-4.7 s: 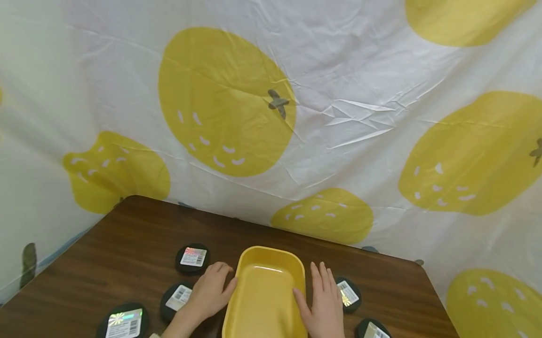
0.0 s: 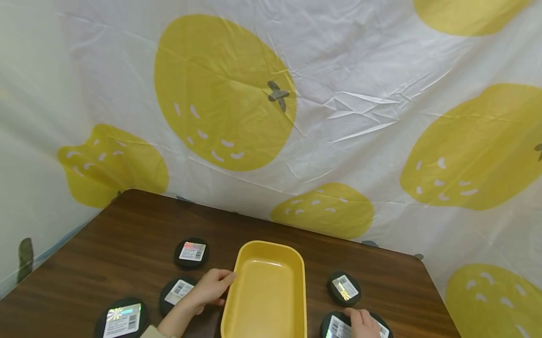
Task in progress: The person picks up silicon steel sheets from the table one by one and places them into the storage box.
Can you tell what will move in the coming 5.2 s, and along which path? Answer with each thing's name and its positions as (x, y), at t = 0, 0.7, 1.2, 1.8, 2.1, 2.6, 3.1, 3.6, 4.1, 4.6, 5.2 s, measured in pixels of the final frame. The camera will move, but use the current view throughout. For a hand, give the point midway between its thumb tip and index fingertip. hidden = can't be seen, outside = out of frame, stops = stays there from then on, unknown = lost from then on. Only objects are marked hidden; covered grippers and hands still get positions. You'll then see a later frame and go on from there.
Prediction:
black round disc with label: hidden (307, 309) (290, 302) (279, 298) (274, 300) (267, 305) (263, 315) (260, 324) stops

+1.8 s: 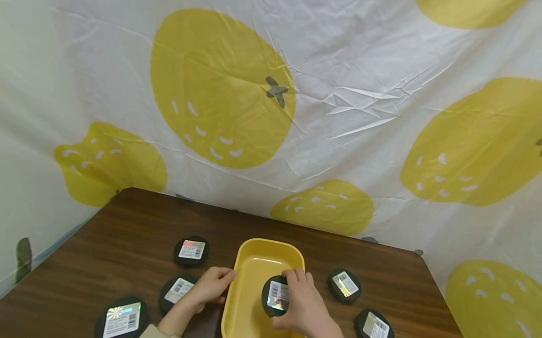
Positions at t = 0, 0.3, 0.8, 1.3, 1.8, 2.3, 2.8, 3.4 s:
black round disc with label: (279, 296) (274, 297) (268, 303) (263, 312) (261, 321) stops
right hand: (274, 288) (270, 290) (263, 296) (259, 306) (260, 310) (258, 310) (259, 310) (266, 305)

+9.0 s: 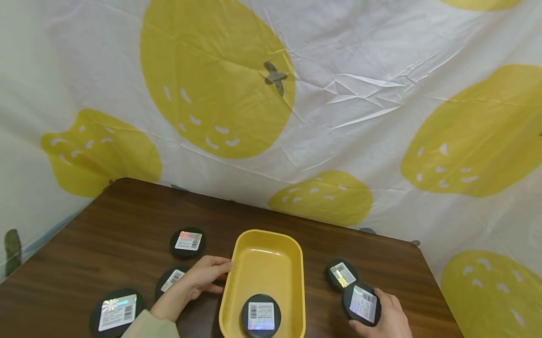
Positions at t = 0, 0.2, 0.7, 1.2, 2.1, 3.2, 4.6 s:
black round disc with label: (362, 304) (355, 301) (337, 294) (314, 287) (288, 279) (267, 291) (257, 312)
right hand: (351, 297) (345, 294) (329, 287) (306, 282) (285, 273) (265, 284) (255, 303)

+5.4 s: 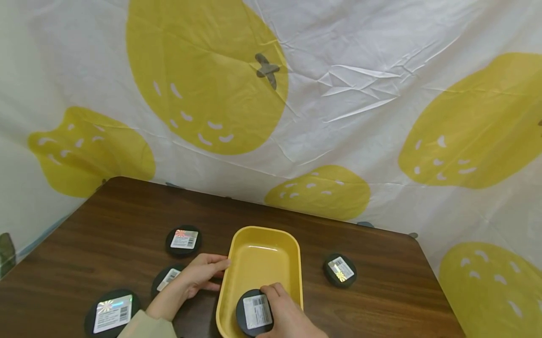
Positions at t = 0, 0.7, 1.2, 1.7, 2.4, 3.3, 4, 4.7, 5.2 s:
right hand: (254, 302) (256, 300) (263, 290) (272, 282) (289, 272) (308, 264) (320, 263) (329, 262) (334, 263)

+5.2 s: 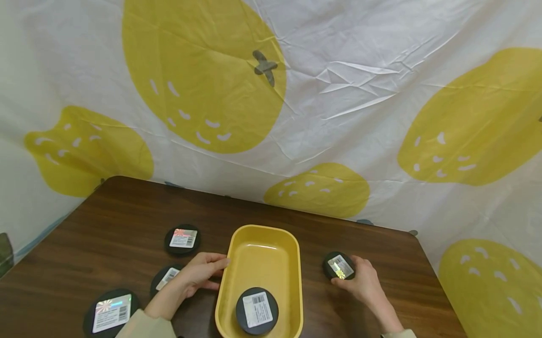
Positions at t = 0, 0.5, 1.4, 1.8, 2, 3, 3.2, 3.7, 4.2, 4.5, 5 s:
black round disc with label: (340, 268) (339, 267) (339, 267) (339, 265) (337, 264) (328, 261) (324, 261) (316, 260) (308, 262) (301, 263) (292, 266)
right hand: (333, 261) (334, 260) (333, 262) (334, 260) (332, 259) (322, 255) (318, 255) (310, 255) (303, 256) (297, 257) (289, 261)

